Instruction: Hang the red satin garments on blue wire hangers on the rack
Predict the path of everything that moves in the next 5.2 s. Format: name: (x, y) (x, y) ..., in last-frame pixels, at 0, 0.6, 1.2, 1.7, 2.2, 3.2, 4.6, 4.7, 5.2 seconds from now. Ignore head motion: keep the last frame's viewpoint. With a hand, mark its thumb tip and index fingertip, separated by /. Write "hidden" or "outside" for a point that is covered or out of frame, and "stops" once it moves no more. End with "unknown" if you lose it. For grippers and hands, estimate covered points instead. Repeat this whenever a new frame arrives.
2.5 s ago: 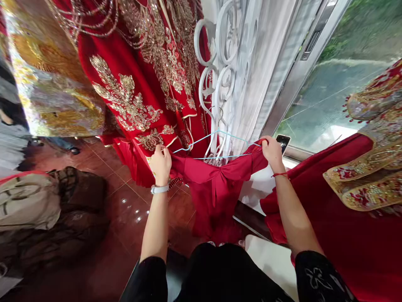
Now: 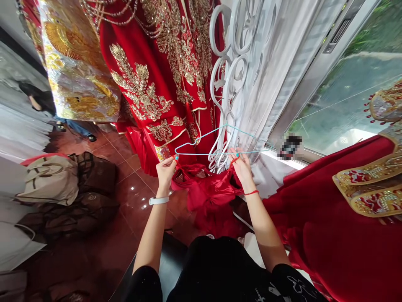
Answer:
red satin dress: (212, 195) (216, 198) (220, 198) (224, 199) (229, 195) (223, 193) (218, 190) stops
blue wire hanger: (223, 141) (232, 143) (231, 143) (229, 143) (229, 141) (226, 140) stops
left hand: (180, 158)/(177, 156) (187, 150)/(184, 148) (201, 155)/(200, 154) (197, 149)/(198, 148) (197, 148)/(198, 148) (197, 172)/(198, 160) (181, 159)/(178, 161) (182, 158)/(180, 164) (183, 149)/(179, 153)
right hand: (234, 155)/(239, 151) (242, 156)/(246, 154) (241, 157)/(244, 154) (270, 162)/(280, 153) (284, 146)/(299, 129) (261, 145)/(256, 131) (199, 153)/(197, 154) stops

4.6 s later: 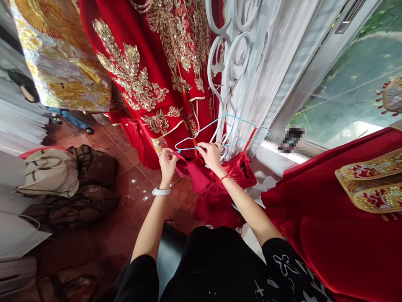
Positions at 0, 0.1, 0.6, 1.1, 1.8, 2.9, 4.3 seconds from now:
red satin dress: (217, 185) (216, 185) (218, 186) (216, 184) (219, 182) (225, 181) (219, 179)
left hand: (179, 152)/(176, 154) (180, 152)/(177, 158) (180, 142)/(176, 146) (193, 146)/(197, 142) (197, 139)/(198, 137) (197, 136)/(198, 138) (186, 152)/(184, 150)
right hand: (197, 146)/(195, 148) (197, 147)/(195, 148) (197, 148)/(195, 150) (199, 148)/(196, 149) (251, 172)/(252, 168) (277, 137)/(275, 137) (189, 140)/(189, 138)

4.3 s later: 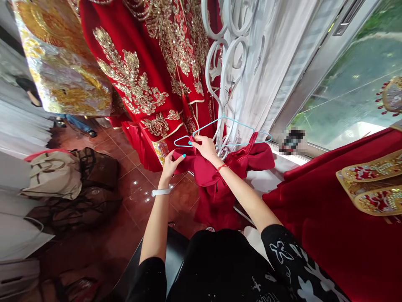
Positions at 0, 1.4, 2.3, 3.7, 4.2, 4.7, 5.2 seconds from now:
red satin dress: (219, 180) (222, 182) (228, 184) (217, 186) (217, 183) (215, 182) (217, 190)
left hand: (185, 154)/(183, 152) (249, 148)/(252, 142) (253, 147)/(254, 148) (196, 141)/(186, 130) (187, 139)/(189, 133) (171, 137)/(172, 128) (173, 157)/(176, 152)
right hand: (188, 142)/(188, 140) (266, 154)/(264, 155) (271, 134)/(267, 137) (249, 140)/(257, 129) (255, 136)/(254, 129) (268, 132)/(261, 127) (263, 157)/(258, 156)

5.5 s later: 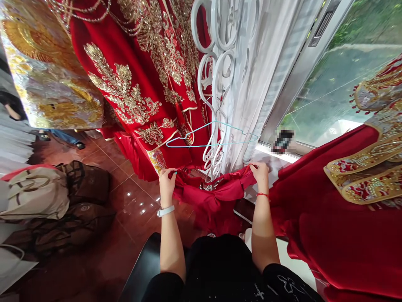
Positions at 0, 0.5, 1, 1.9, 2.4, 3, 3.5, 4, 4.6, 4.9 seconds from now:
red satin dress: (212, 200) (213, 207) (212, 198) (214, 194) (216, 194) (218, 196) (224, 195) (221, 192) (216, 190) (215, 190)
blue wire hanger: (214, 135) (214, 135) (214, 135) (214, 135) (222, 142) (220, 144) (220, 143) (220, 142) (216, 138) (218, 139)
left hand: (174, 174)/(177, 171) (177, 187)/(179, 188) (176, 171)/(177, 177) (169, 162)/(154, 152) (187, 149)/(181, 134) (191, 148)/(189, 154) (192, 148)/(186, 155) (190, 149)/(190, 150) (183, 186)/(183, 185) (179, 173)/(180, 166)
right hand: (251, 165)/(247, 165) (251, 165)/(247, 170) (230, 155)/(226, 159) unknown

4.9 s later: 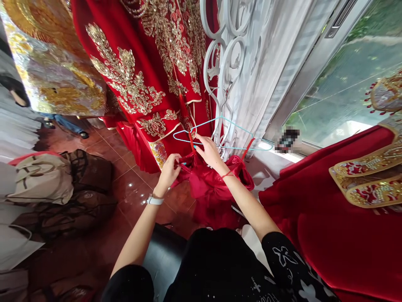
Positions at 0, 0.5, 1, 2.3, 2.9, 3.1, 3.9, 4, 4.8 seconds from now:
red satin dress: (215, 185) (214, 183) (215, 185) (218, 185) (221, 182) (222, 183) (224, 180) (223, 180) (219, 181)
left hand: (180, 166)/(181, 159) (179, 170)/(180, 169) (170, 161)/(177, 161) (194, 151)/(193, 145) (194, 146)/(188, 148) (193, 145)/(188, 146) (194, 144)/(192, 143) (195, 145)/(193, 143) (184, 153)/(179, 149)
right hand: (196, 147)/(191, 139) (192, 144)/(191, 145) (194, 147)/(192, 148) (209, 152)/(203, 149) (266, 163)/(265, 165) (276, 148)/(275, 148) (259, 127)/(259, 128) (257, 130)/(257, 128) (186, 145)/(185, 142)

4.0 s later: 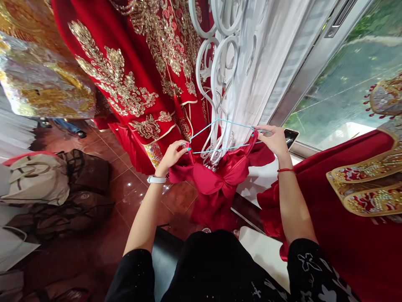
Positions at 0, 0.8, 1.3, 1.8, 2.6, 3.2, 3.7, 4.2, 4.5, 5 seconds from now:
left hand: (190, 148)/(188, 146) (178, 157)/(174, 151) (193, 149)/(191, 143) (202, 145)/(201, 133) (243, 147)/(244, 146) (244, 144)/(247, 143) (239, 148)/(242, 141) (169, 136)/(167, 131) (189, 142)/(177, 133) (184, 144)/(178, 137)
right hand: (254, 133)/(254, 131) (180, 148)/(180, 144) (188, 150)/(184, 150) (263, 146)/(265, 139) (269, 139)/(265, 139) (250, 133)/(247, 131) (240, 139)/(243, 131) (260, 143)/(263, 133) (241, 140)/(251, 131) (247, 138)/(249, 131)

